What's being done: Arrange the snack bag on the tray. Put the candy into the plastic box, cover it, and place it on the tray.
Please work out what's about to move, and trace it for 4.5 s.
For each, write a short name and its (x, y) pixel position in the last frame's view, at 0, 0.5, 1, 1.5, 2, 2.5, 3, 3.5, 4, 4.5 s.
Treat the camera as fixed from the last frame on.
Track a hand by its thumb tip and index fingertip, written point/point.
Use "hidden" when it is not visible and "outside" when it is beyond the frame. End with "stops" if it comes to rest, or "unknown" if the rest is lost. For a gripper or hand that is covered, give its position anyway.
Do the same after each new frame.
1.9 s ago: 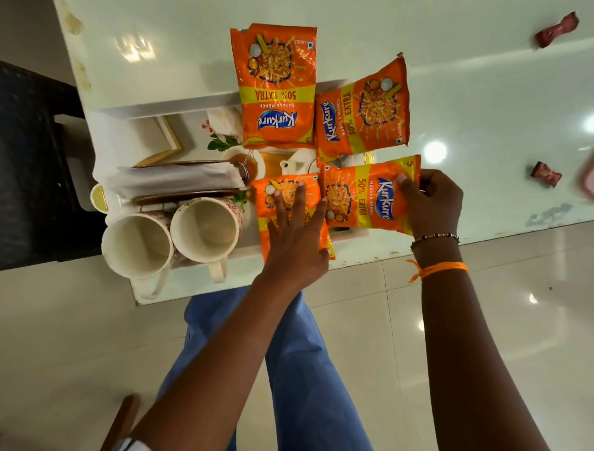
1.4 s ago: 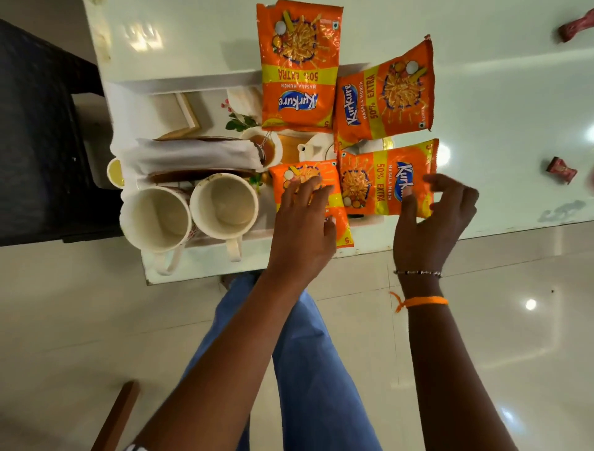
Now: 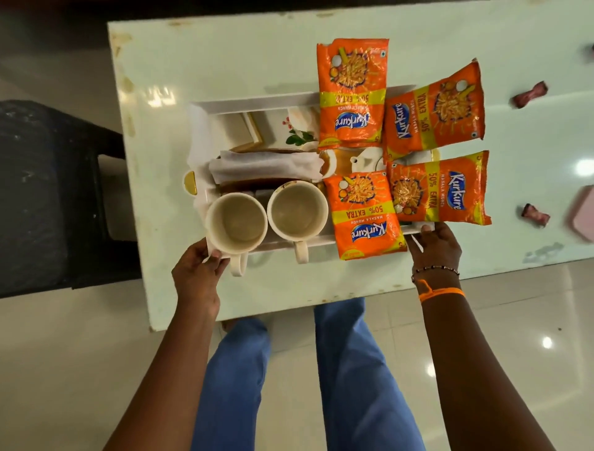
white serving tray: (311, 167) (398, 116) (402, 119) (391, 119) stops
pink box lid: (585, 214) (585, 214) (585, 214) (580, 210) (571, 186) (574, 179) (569, 191) (570, 187) (573, 172) (573, 172)
red wrapped candy: (530, 94) (530, 94) (530, 94) (530, 94) (530, 94) (530, 94) (530, 94) (530, 94) (530, 94) outside
left hand: (221, 254)/(217, 244) (315, 188)/(314, 174) (332, 197)/(324, 184) (479, 248)/(490, 242) outside outside outside outside outside outside
right hand: (423, 226)/(424, 216) (502, 178)/(503, 165) (506, 177)/(501, 169) outside outside outside outside outside (584, 111)/(568, 95) outside

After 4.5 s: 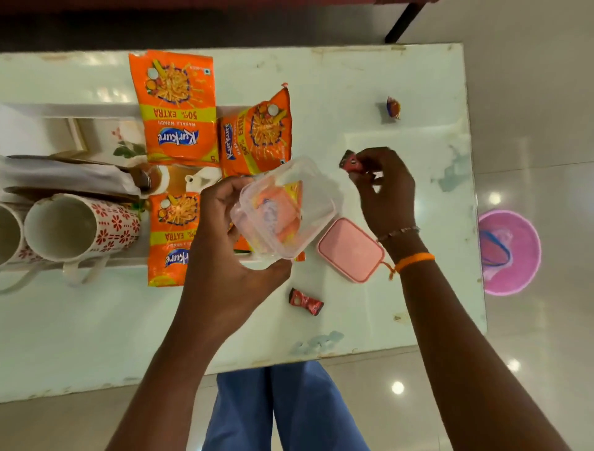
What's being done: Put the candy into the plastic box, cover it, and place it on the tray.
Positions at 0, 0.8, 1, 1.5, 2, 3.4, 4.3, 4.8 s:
clear plastic box: (286, 208) (343, 193) (340, 203) (324, 260) (218, 326) (283, 295) (283, 317) (187, 255)
pink box lid: (351, 249) (351, 249) (351, 249) (351, 249) (351, 249) (377, 253) (288, 277) (100, 309)
red wrapped candy: (353, 163) (346, 205) (342, 212) (329, 264) (229, 330) (298, 306) hidden hidden
red wrapped candy: (305, 301) (305, 301) (305, 301) (305, 301) (299, 310) (276, 296) hidden hidden
brown and gold wrapped candy: (394, 108) (378, 154) (400, 172) (328, 241) (230, 308) (302, 291) hidden hidden
left hand: (309, 259)/(257, 179) (355, 243)/(317, 166) (354, 245)/(321, 178) (338, 298)/(303, 232) (224, 368)/(187, 299) (280, 333)/(258, 264) (269, 273)/(272, 248) (44, 296)/(48, 252)
right hand: (356, 173)/(356, 159) (391, 161)/(376, 151) (401, 178)/(401, 166) (388, 260)/(370, 252) (306, 317)/(303, 305) (378, 258)/(404, 230) (312, 323)/(311, 255) (121, 262)/(129, 284)

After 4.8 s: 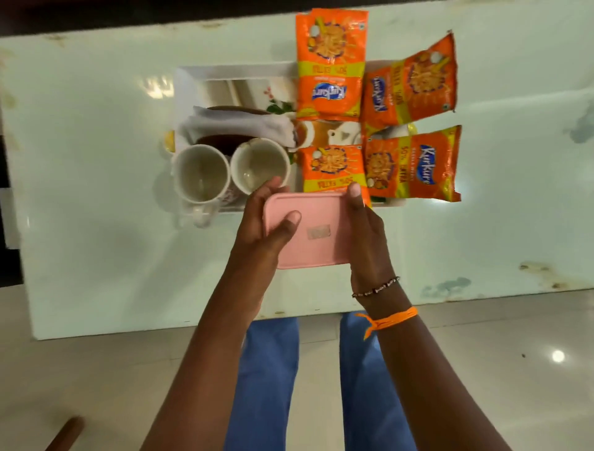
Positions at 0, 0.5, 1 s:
clear plastic box: (393, 182) (311, 131) (234, 83)
pink box lid: (314, 230) (221, 209) (230, 51)
left hand: (300, 207)/(287, 175) (166, 162)/(201, 173) (176, 63)/(181, 36)
right hand: (347, 185)/(323, 214) (248, 164)/(236, 174) (273, 72)/(272, 61)

